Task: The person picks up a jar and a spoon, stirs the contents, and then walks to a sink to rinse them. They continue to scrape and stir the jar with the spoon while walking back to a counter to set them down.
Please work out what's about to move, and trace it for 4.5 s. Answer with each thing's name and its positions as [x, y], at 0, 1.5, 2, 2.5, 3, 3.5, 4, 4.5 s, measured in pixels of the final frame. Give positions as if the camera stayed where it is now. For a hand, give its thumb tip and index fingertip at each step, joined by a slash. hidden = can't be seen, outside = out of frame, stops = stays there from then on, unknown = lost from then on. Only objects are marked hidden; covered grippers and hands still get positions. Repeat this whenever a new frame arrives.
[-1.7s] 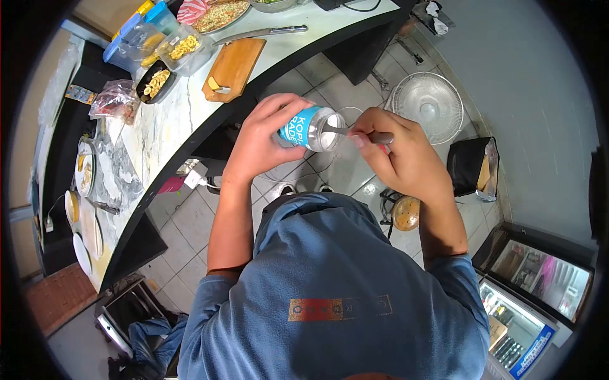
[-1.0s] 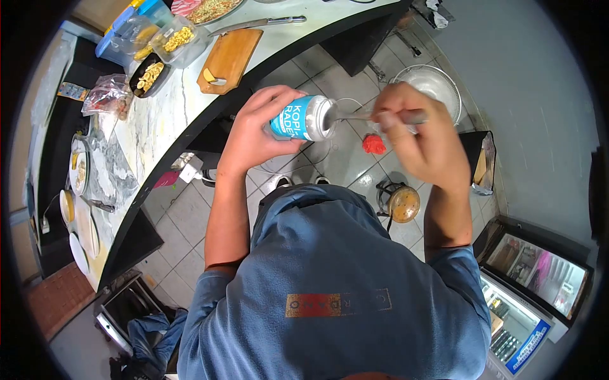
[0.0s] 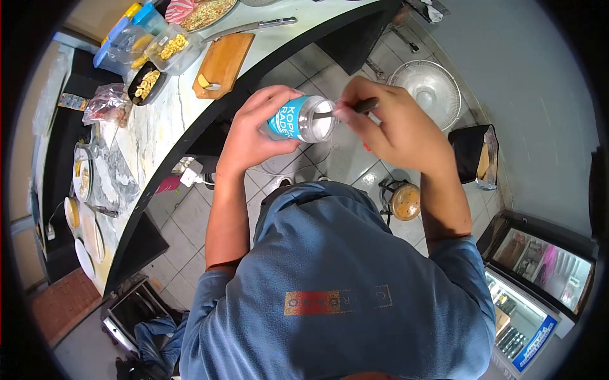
clear jar with blue label: [299, 120] hidden [285, 115] [284, 121] [281, 125] [275, 125] [279, 122] [287, 120]
metal spoon: [333, 113] [314, 122] [320, 124] [323, 134] [317, 141] [308, 136] [310, 134] [316, 137]
right hand: [348, 114]/[353, 105] [315, 154]/[311, 135] [328, 138]/[329, 132] [340, 150]/[340, 142] [324, 156]/[326, 151] [313, 164]/[311, 146] [324, 151]/[316, 139] [329, 151]/[320, 141]

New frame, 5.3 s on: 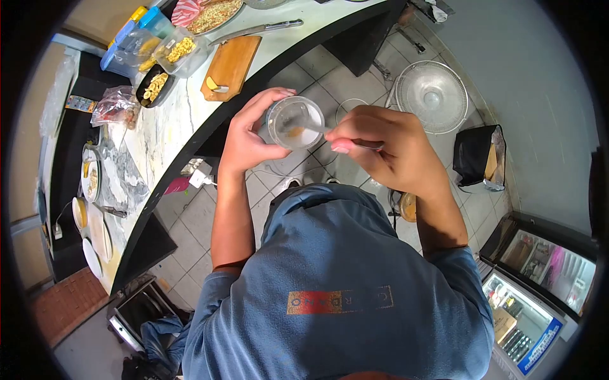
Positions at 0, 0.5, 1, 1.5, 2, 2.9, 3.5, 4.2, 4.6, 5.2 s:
clear jar with blue label: [293, 123] [290, 123] [293, 128] [293, 126] [293, 132] [287, 143] [296, 146] [286, 136] [287, 137] [282, 135]
metal spoon: [328, 132] [330, 126] [325, 141] [332, 143] [327, 149] [319, 169] [350, 167] [324, 165] [321, 164] [334, 150]
left hand: [288, 147]/[288, 95] [282, 148]/[282, 95] [282, 150]/[283, 100] [289, 151]/[286, 101] [288, 156]/[286, 105] [294, 167]/[278, 113] [296, 162]/[287, 121] [299, 162]/[284, 104] [296, 161]/[280, 105] [270, 160]/[271, 110]
right hand: [339, 148]/[336, 137] [341, 142]/[338, 135] [337, 148]/[336, 144] [340, 156]/[337, 153] [337, 164]/[336, 153] [326, 188]/[321, 177] [346, 193]/[351, 176] [327, 177]/[325, 166] [329, 177]/[323, 168] [350, 165]/[354, 156]

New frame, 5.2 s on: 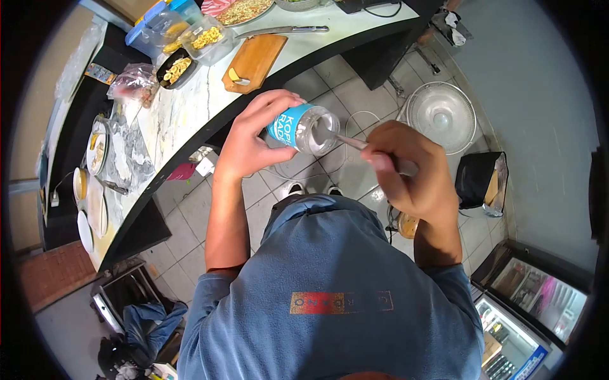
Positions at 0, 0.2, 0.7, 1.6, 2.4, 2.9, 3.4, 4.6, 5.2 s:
clear jar with blue label: [304, 128] [304, 130] [300, 126] [302, 126] [301, 125] [297, 126] [285, 124] [233, 50] [248, 9]
metal spoon: [356, 143] [341, 140] [350, 134] [341, 125] [335, 128] [330, 132] [313, 130] [240, 23] outside
left hand: [288, 151]/[296, 104] [288, 151]/[297, 104] [288, 144]/[296, 101] [293, 145]/[299, 101] [292, 143]/[296, 98] [290, 149]/[291, 101] [281, 147]/[280, 101] [234, 64]/[224, 37] [251, 20]/[237, 3]
right hand: [369, 158]/[373, 151] [353, 154]/[355, 146] [350, 148]/[357, 134] [341, 136]/[344, 129] [334, 134]/[337, 132] [334, 140]/[338, 134] [317, 140]/[319, 134] [245, 25]/[243, 20] outside

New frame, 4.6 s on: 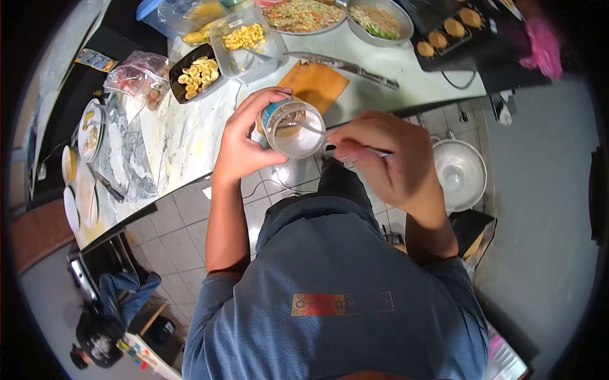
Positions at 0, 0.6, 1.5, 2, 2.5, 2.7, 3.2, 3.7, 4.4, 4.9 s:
clear jar with blue label: [292, 125] [328, 52] [268, 62] [261, 63] [264, 60] [265, 60] [262, 62] [263, 63] [272, 60] [274, 60]
metal spoon: [330, 137] [366, 47] [297, 56] [297, 59] [295, 51] [296, 49] [291, 50] [294, 61] [305, 53] [306, 59]
left hand: [289, 147]/[283, 98] [327, 75]/[313, 31] [271, 86]/[256, 39] [266, 85]/[251, 40] [265, 81]/[253, 39] [266, 81]/[253, 40] [262, 85]/[250, 44] [262, 85]/[250, 43] [270, 82]/[260, 42] [271, 82]/[262, 41]
right hand: [338, 148]/[337, 135] [392, 31]/[387, 25] [299, 42]/[299, 39] [299, 49]/[301, 45] [296, 41]/[305, 35] [293, 41]/[302, 36] [291, 41]/[301, 36] [293, 49]/[298, 43] [310, 51]/[316, 39] [308, 45]/[318, 43]

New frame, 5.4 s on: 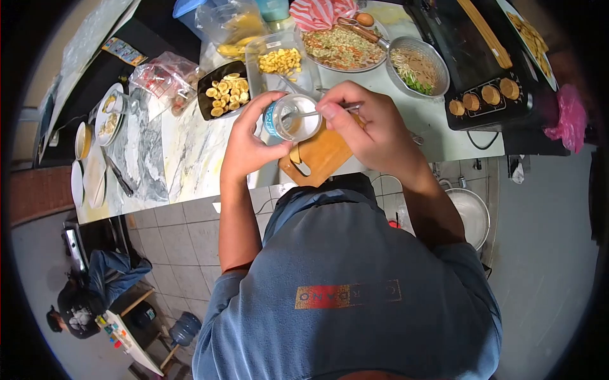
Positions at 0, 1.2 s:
clear jar with blue label: [291, 118] [258, 128]
metal spoon: [317, 113] [263, 112]
left hand: [291, 141]/[281, 97] [274, 143]/[249, 118]
right hand: [321, 112]/[326, 112] [297, 104]/[298, 95]

